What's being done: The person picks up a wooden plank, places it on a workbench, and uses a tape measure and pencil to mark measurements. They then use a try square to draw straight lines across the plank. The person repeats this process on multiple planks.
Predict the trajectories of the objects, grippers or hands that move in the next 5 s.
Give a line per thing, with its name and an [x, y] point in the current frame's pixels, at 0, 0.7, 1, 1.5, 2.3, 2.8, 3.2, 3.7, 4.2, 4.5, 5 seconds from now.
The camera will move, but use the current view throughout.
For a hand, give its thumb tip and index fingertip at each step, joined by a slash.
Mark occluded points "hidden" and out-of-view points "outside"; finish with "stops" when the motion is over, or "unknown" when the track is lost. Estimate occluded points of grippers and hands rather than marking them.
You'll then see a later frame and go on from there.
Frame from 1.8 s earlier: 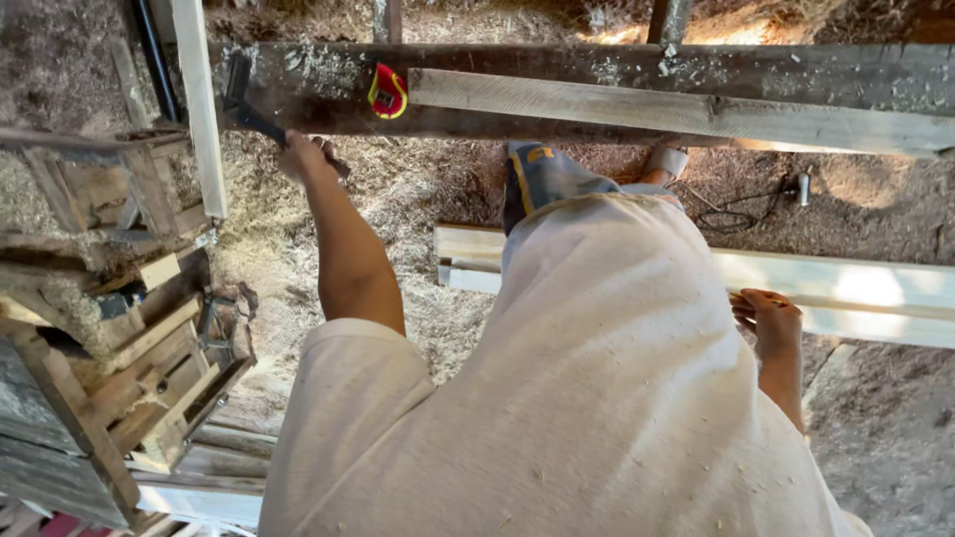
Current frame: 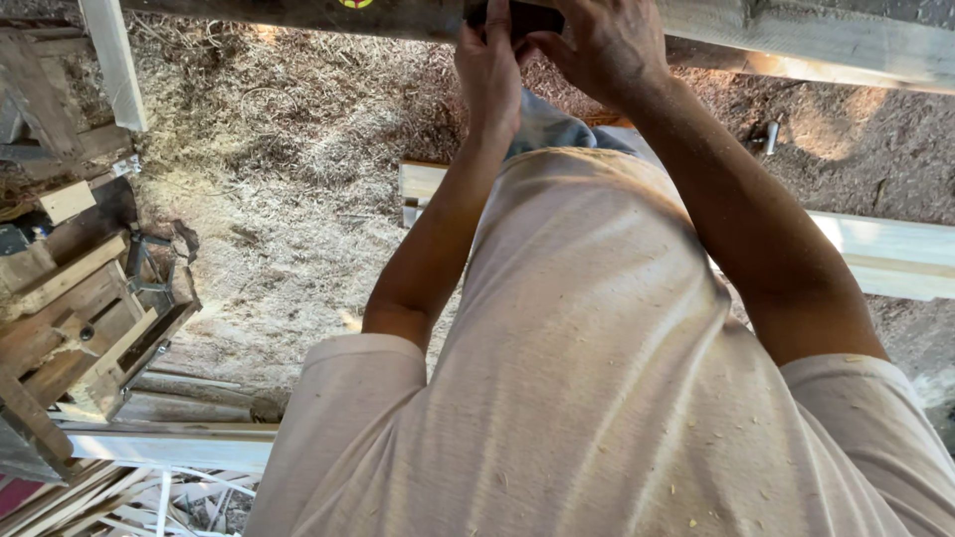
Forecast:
try square with dark handle: [522, 18] [515, 29] [514, 30] [478, 15] outside outside outside outside outside outside outside
yellow pencil: hidden hidden hidden hidden hidden hidden [881, 56] outside hidden hidden hidden
wide pale wooden plank: [791, 33] [788, 44] [792, 48] [696, 16] stops
left hand: [495, 5]/[510, 8] [485, 20]/[507, 29] [487, 23]/[500, 28] [496, 18]/[509, 24] outside outside outside outside outside outside outside
right hand: [540, 46]/outside [529, 58]/outside [523, 64]/outside unknown

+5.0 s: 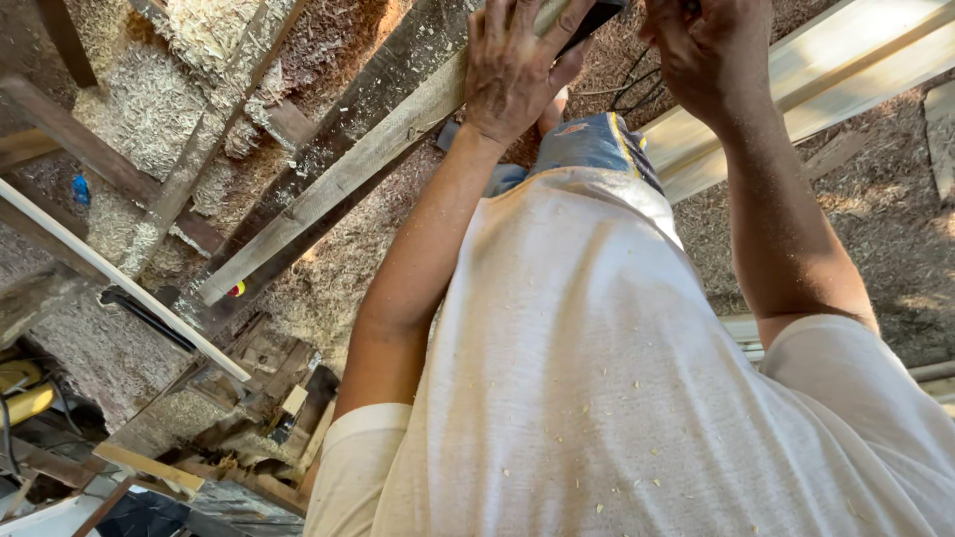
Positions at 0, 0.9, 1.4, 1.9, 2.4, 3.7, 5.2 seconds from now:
try square with dark handle: [595, 18] outside [571, 16] [566, 6] outside [579, 7] outside
yellow pencil: hidden hidden [625, 37] [622, 26] [620, 15] [626, 18] hidden
left hand: [586, 45]/outside [567, 39]/outside [585, 81]/outside [559, 56]/outside [564, 51]/outside [574, 59]/outside [579, 37]/outside
right hand: outside/[652, 8] [608, 66]/[582, 57] [636, 51]/[620, 60] [636, 26]/[616, 53] [647, 22]/[625, 52] [655, 28]/[634, 56] outside

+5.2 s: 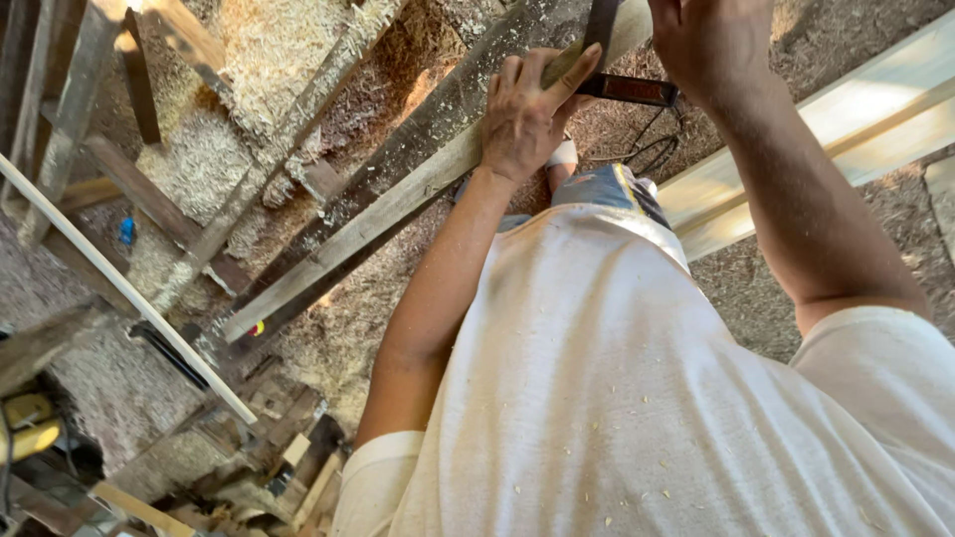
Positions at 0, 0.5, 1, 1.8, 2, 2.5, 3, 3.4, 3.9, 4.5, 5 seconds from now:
try square with dark handle: [600, 60] [596, 70] [419, 205] [254, 327] [253, 321] [257, 313] [254, 316] [259, 311] [266, 316] stops
yellow pencil: hidden hidden [420, 202] [234, 299] [233, 301] [233, 299] [230, 299] [235, 292] [240, 326] [250, 320] [250, 322]
wide pale wooden plank: [455, 157] [455, 157] [455, 157] [411, 186] [406, 188] [398, 205] [388, 222] [384, 226] [366, 222] stops
left hand: [588, 103]/[598, 58] [587, 106]/[588, 57] [426, 209]/[416, 201] [267, 337]/[273, 330] [266, 330]/[280, 323] [273, 326]/[291, 316] [268, 329]/[287, 319] [274, 323]/[291, 313] [268, 323]/[285, 314] stops
right hand: outside [657, 62]/[645, 59] [439, 257]/[420, 228] [286, 325]/[242, 317] [282, 322]/[242, 319] [276, 321]/[247, 318] [274, 324]/[245, 319] [279, 319]/[251, 313] [223, 329]/[243, 320] [235, 324]/[246, 313] [237, 328]/[251, 318]

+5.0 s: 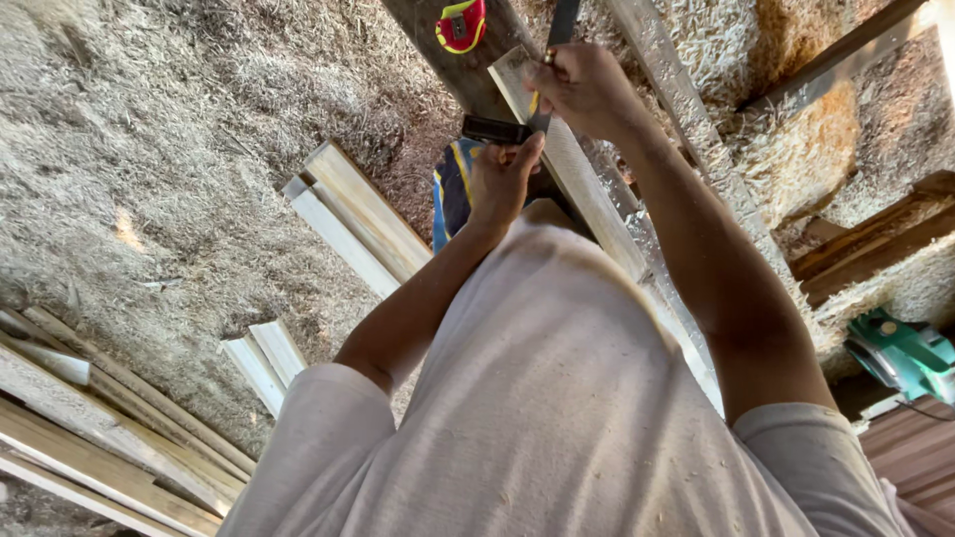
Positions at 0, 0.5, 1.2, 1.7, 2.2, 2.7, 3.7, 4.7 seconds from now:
try square with dark handle: [537, 122] [537, 77] [590, 39] [598, 117] [754, 404] [754, 460] hidden [729, 432]
yellow pencil: [537, 95] [701, 99] [697, 306] [670, 329] [736, 423] [722, 462] hidden [688, 490]
wide pale wooden plank: [627, 257] [627, 257] [655, 298] [672, 308] [682, 334] stops
left hand: [539, 138]/[536, 153] [513, 118]/[516, 126] [542, 63]/[546, 42] [568, 149]/[564, 141] [700, 404]/[681, 401] [694, 479]/[723, 483] [684, 431]/[722, 456] [679, 429]/[712, 451]
right hand: [531, 70]/[537, 89] [675, 123]/[667, 111] [668, 319]/[681, 298] [629, 331]/[677, 315] [725, 418]/[722, 402] [714, 449]/[712, 440] [667, 511]/[674, 499] [684, 500]/[687, 488]

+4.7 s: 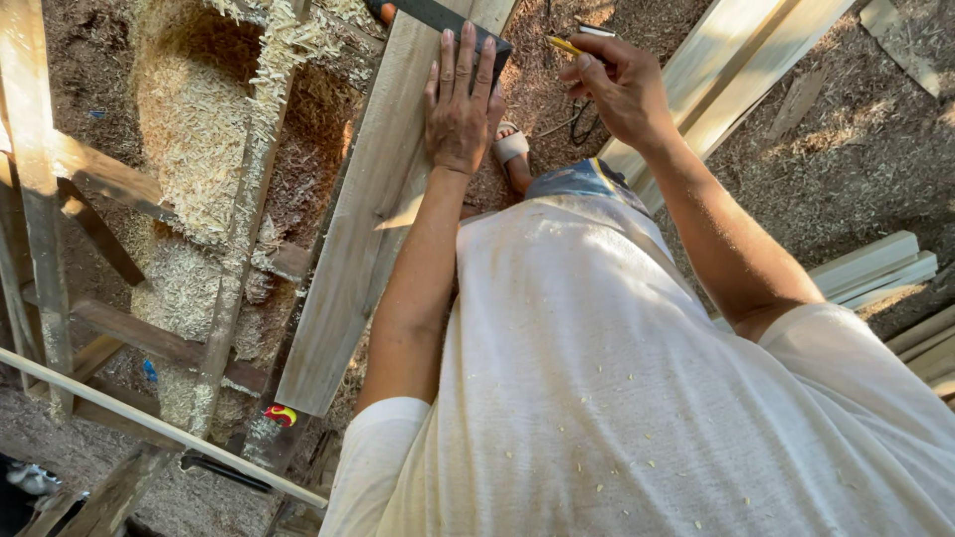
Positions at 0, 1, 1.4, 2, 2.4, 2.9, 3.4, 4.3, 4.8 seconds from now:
try square with dark handle: [451, 24] outside [427, 5] outside outside outside [402, 78] [314, 364] [302, 352]
yellow pencil: [567, 46] hidden hidden hidden [553, 4] [564, 61] [573, 110] [284, 388] [275, 400]
left hand: [495, 85]/[488, 38] [498, 84]/[480, 32] [486, 80]/[469, 27] [486, 51]/outside [500, 56]/[485, 1] [510, 47]/outside [413, 121]/[399, 102] [336, 367]/[349, 354] [327, 355]/[342, 343]
right hand: [581, 55]/[572, 37] outside [607, 54]/[612, 70] [621, 95]/[620, 103] [566, 19]/[556, 4] outside [569, 106]/[560, 101] [276, 390]/[274, 384] [268, 400]/[269, 400]

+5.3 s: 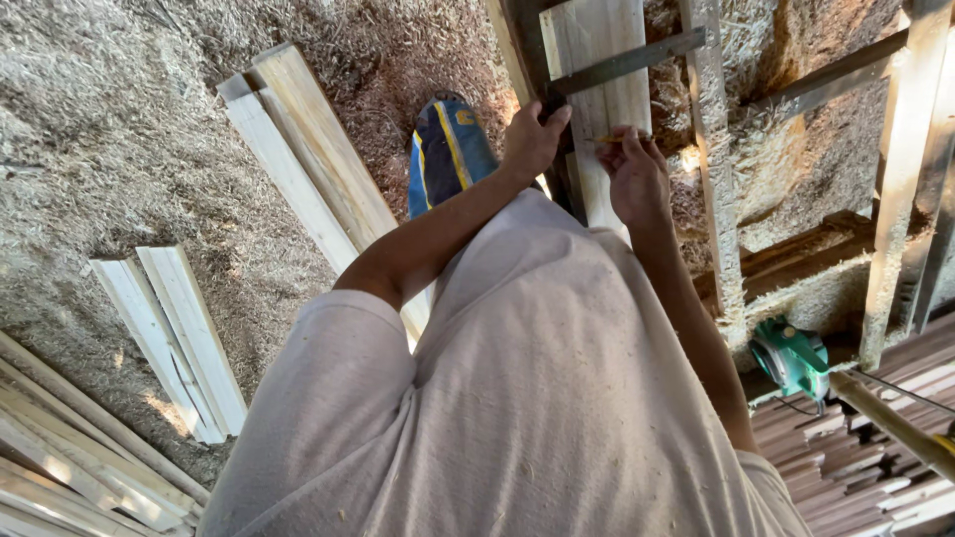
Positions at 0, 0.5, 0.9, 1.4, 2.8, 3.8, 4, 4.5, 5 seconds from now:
try square with dark handle: [604, 70] [608, 71] [598, 75] [609, 64] [616, 43] [596, 47] [647, 43] outside outside
yellow pencil: [615, 139] [621, 141] [604, 73] [693, 17] [660, 107] hidden hidden hidden [702, 481]
left hand: [572, 103]/[554, 114] [574, 105]/[558, 117] [577, 102]/[560, 113] [578, 95]/[563, 106] [583, 75]/[569, 94] [616, 51]/[599, 58] [649, 58]/[626, 72] [650, 8]/[636, 6] outside
right hand: [633, 122]/[618, 122] [634, 125]/[618, 126] [610, 58]/[600, 65] outside [635, 117]/[633, 94] outside outside [774, 299]/[803, 286] [717, 449]/[713, 470]

